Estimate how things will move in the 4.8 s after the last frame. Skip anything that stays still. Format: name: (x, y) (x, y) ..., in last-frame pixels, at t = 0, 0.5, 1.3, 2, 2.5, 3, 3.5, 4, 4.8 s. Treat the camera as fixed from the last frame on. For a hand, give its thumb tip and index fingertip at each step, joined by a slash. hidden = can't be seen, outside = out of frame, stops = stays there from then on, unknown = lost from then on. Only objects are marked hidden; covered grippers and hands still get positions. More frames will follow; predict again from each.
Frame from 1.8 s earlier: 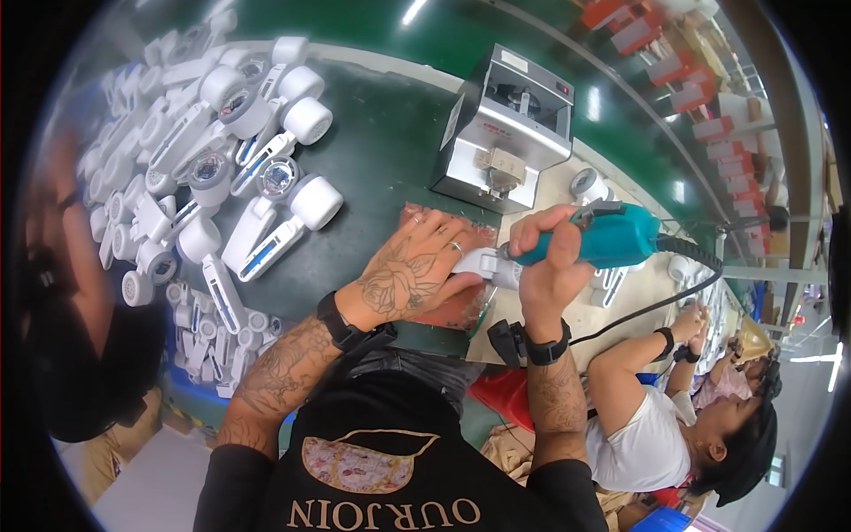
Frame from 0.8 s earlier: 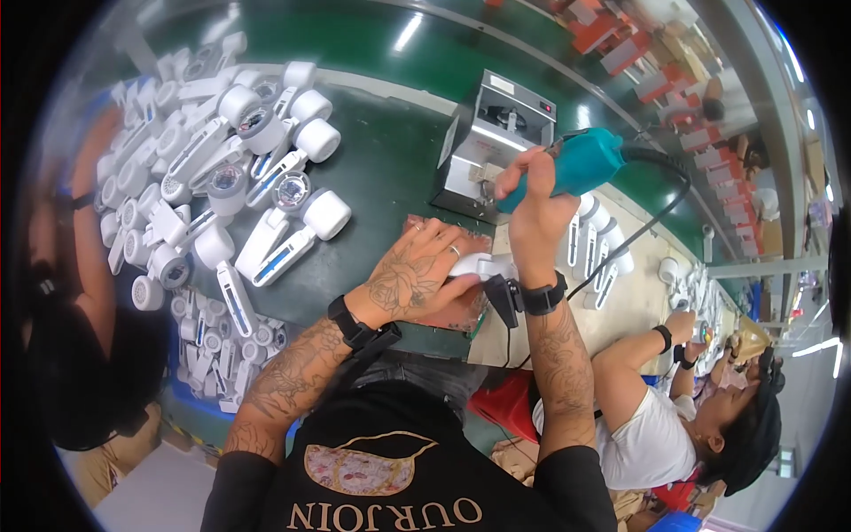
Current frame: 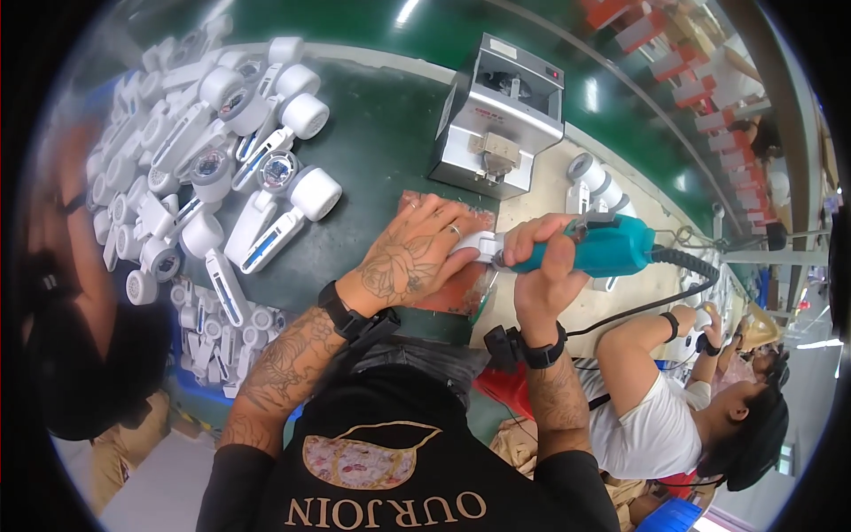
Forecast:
teal electric screwdriver: (588, 249) (631, 314) (583, 355) (587, 345) (631, 290) (579, 130) (604, 208) (582, 217) (571, 133)
white handheld fan: (481, 246) (487, 277) hidden hidden hidden hidden hidden hidden hidden
white handheld fan: (580, 184) (580, 184) (580, 184) (587, 222) (492, 262) (472, 256) (485, 255) (484, 254) (476, 254)
left hand: (469, 252)/(482, 222) (456, 288)/(460, 266) (407, 137)/(404, 110) (567, 233)/(556, 209) (462, 260)/(461, 243) (477, 268)/(483, 230) stops
right hand: (563, 238)/(541, 228) (644, 306)/(604, 278) (566, 383)/(536, 322) (562, 357)/(550, 313) (625, 293)/(592, 242) (555, 113)/(536, 113) (578, 197)/(549, 178) (552, 206)/(533, 210) (542, 117)/(527, 121)

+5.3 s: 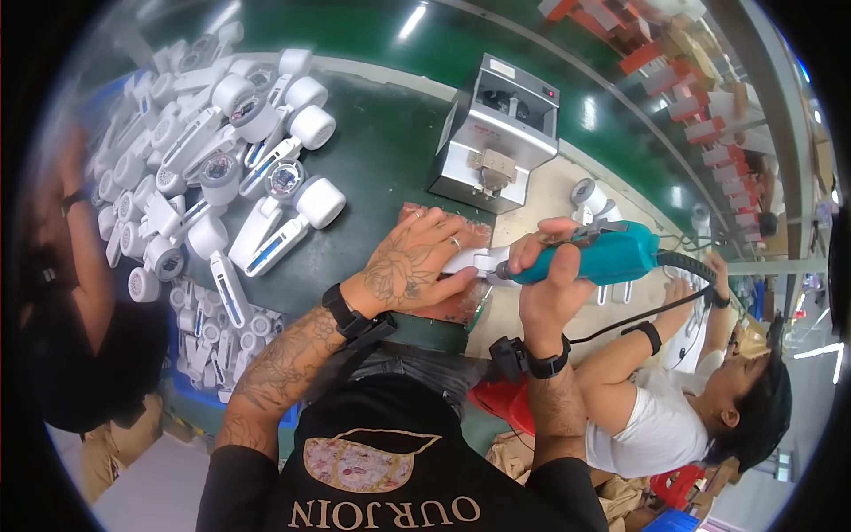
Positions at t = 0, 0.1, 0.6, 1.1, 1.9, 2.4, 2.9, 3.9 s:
teal electric screwdriver: (590, 255) (588, 258) (577, 267) (615, 355) (574, 360) (584, 384) (601, 352) (596, 299)
white handheld fan: (480, 261) (480, 261) (478, 262) (226, 120) hidden hidden hidden hidden
white handheld fan: (584, 205) (584, 205) (584, 205) (584, 205) (584, 205) (578, 210) (522, 268) (489, 297)
left hand: (470, 272)/(481, 238) (471, 273)/(483, 237) (471, 277)/(480, 243) (252, 159)/(240, 135) (537, 230)/(541, 197) (586, 227)/(565, 206) (507, 285)/(511, 266) (476, 309)/(478, 283)
right hand: (572, 251)/(546, 225) (567, 251)/(543, 228) (552, 257)/(538, 251) (639, 372)/(598, 325) (556, 382)/(536, 337) (560, 403)/(546, 357) (586, 365)/(564, 322) (586, 310)/(552, 257)

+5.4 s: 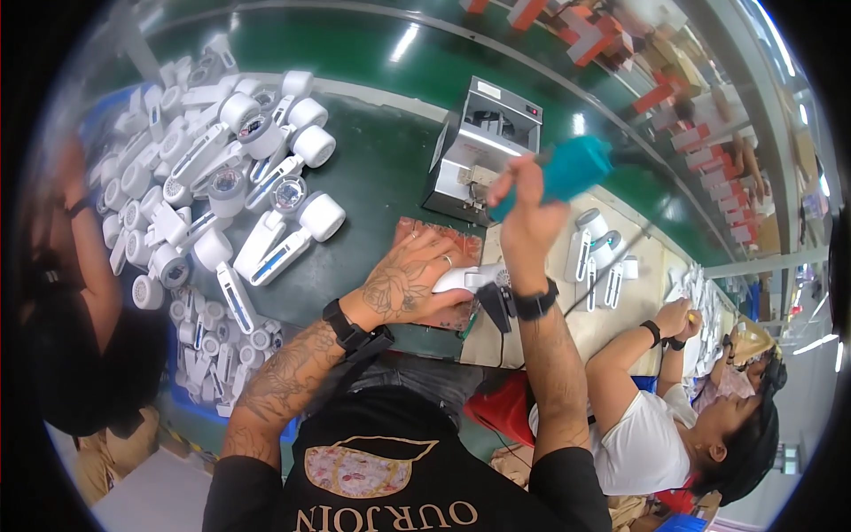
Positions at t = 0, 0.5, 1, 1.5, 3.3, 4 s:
teal electric screwdriver: (556, 176) (563, 240) (558, 235) (557, 158) (619, 346) (562, 351)
white handheld fan: (473, 278) (474, 282) (474, 282) (469, 281) (277, 165) hidden
left hand: (466, 298)/(466, 264) (467, 298)/(467, 264) (467, 297)/(469, 258) (465, 294)/(464, 263) (276, 204)/(267, 180) (487, 233)/(484, 222)
right hand: (530, 165)/(515, 167) (538, 236)/(518, 226) (534, 226)/(515, 228) (532, 144)/(519, 147) (650, 358)/(610, 322) (542, 366)/(528, 327)

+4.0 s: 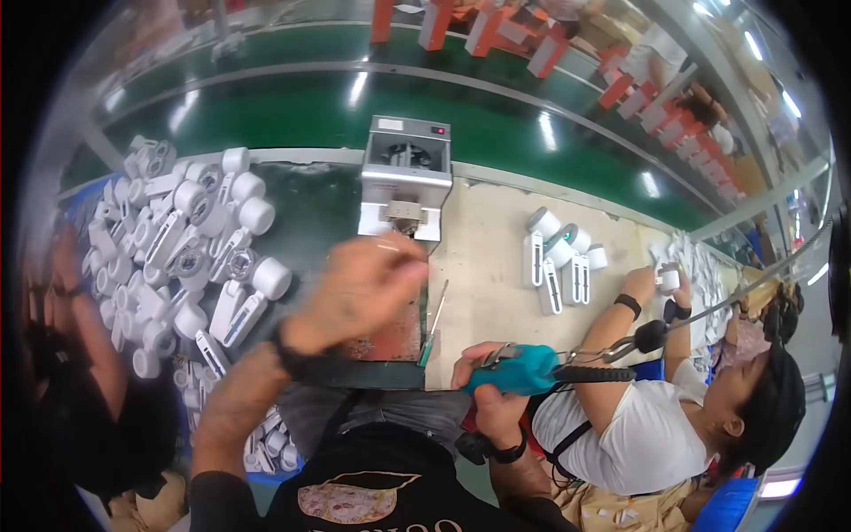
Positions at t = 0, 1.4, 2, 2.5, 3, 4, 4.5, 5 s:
teal electric screwdriver: (513, 370) (508, 307) (491, 300) (493, 296) (478, 189) (490, 253) (482, 245) (461, 184)
white handheld fan: (539, 239) (426, 320) (422, 324) (418, 320) (425, 307) (423, 309) (422, 306) (415, 308)
left hand: (412, 267)/(411, 257) (427, 335)/(423, 311) (423, 338)/(415, 313) (424, 331)/(418, 307) (418, 318)/(415, 286) (416, 322)/(419, 283) (416, 319)/(416, 281) (412, 315)/(416, 289)
right hand: (486, 388)/(478, 350) (499, 322)/(468, 278) (466, 309)/(450, 271) (468, 307)/(454, 254) (448, 189)/(442, 172) (457, 258)/(452, 240) (449, 244)/(443, 253) (430, 179)/(427, 182)

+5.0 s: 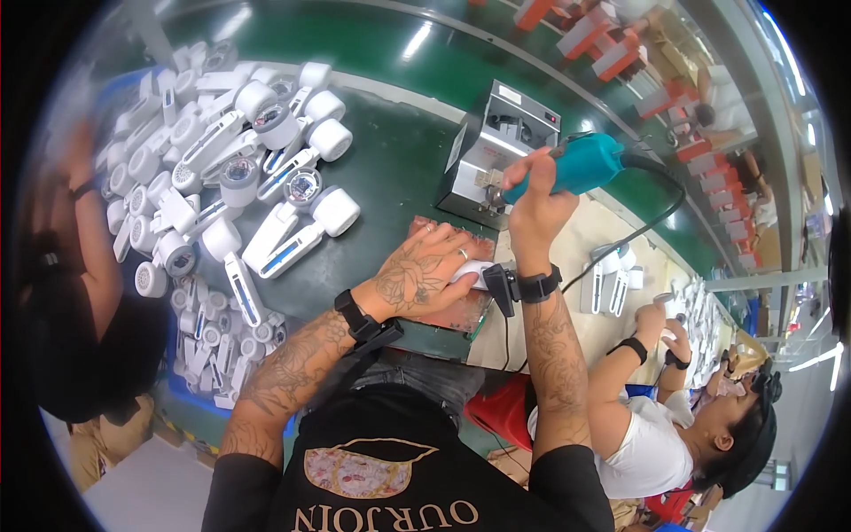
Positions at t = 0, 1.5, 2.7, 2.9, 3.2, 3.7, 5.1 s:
teal electric screwdriver: (568, 168) (625, 335) (575, 374) (578, 383) (586, 361) (601, 303) (576, 247)
white handheld fan: (476, 273) (483, 296) hidden hidden hidden hidden hidden
white handheld fan: (601, 275) (601, 275) (601, 275) (598, 259) (594, 259) (508, 282) (486, 278)
left hand: (471, 279)/(478, 253) (454, 309)/(458, 276) (588, 261)/(570, 240) (599, 276)/(570, 255) (572, 270)/(563, 258) (481, 290)/(480, 271) (477, 292)/(480, 260)
right hand: (544, 153)/(530, 153) (638, 338)/(607, 298) (554, 393)/(538, 348) (552, 399)/(544, 351) (564, 365)/(555, 331) (588, 297)/(572, 273) (556, 241)/(535, 227)

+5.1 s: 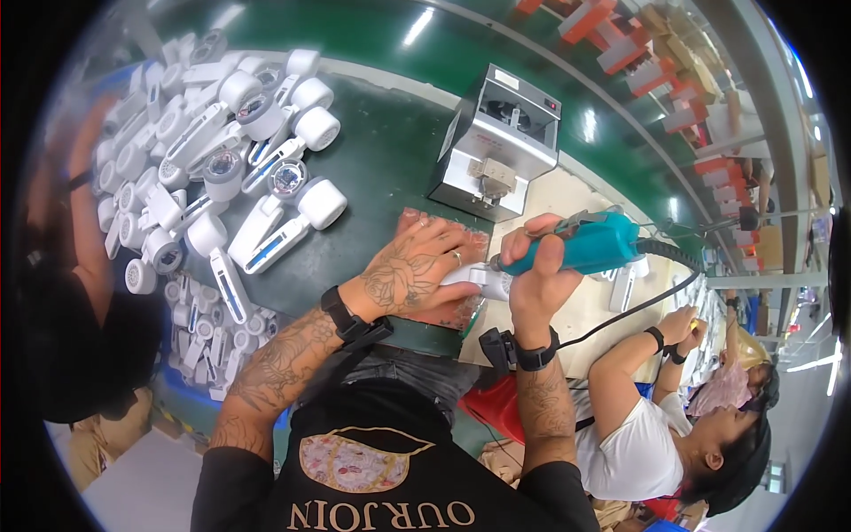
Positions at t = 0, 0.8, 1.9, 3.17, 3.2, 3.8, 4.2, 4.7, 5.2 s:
teal electric screwdriver: (576, 247) (582, 164) (582, 279) (589, 344) (583, 344) (572, 359) (582, 396) (586, 380) (590, 353)
white handheld fan: (479, 278) (474, 271) (477, 273) (143, 94) (135, 94) hidden hidden hidden hidden
white handheld fan: (610, 233) (610, 233) (610, 233) (610, 233) (610, 233) (610, 233) (614, 234) (585, 263) (555, 288)
white handheld fan: (624, 251) (624, 251) (624, 251) (624, 251) (624, 251) (624, 251) (624, 251) (601, 288) (594, 317)
left hand: (470, 290)/(475, 256) (463, 281)/(470, 246) (464, 281)/(473, 252) (159, 103)/(152, 92) (155, 98)/(147, 91) (508, 251)/(509, 229) (615, 260)/(598, 234) (579, 278)/(573, 258) (543, 300)/(548, 277)
right hand: (555, 241)/(533, 224) (561, 148)/(541, 144) (562, 276)/(538, 251) (613, 351)/(570, 318) (603, 354)/(562, 319) (556, 379)/(535, 337) (559, 416)/(544, 369) (563, 398)/(553, 353) (568, 370)/(552, 325)

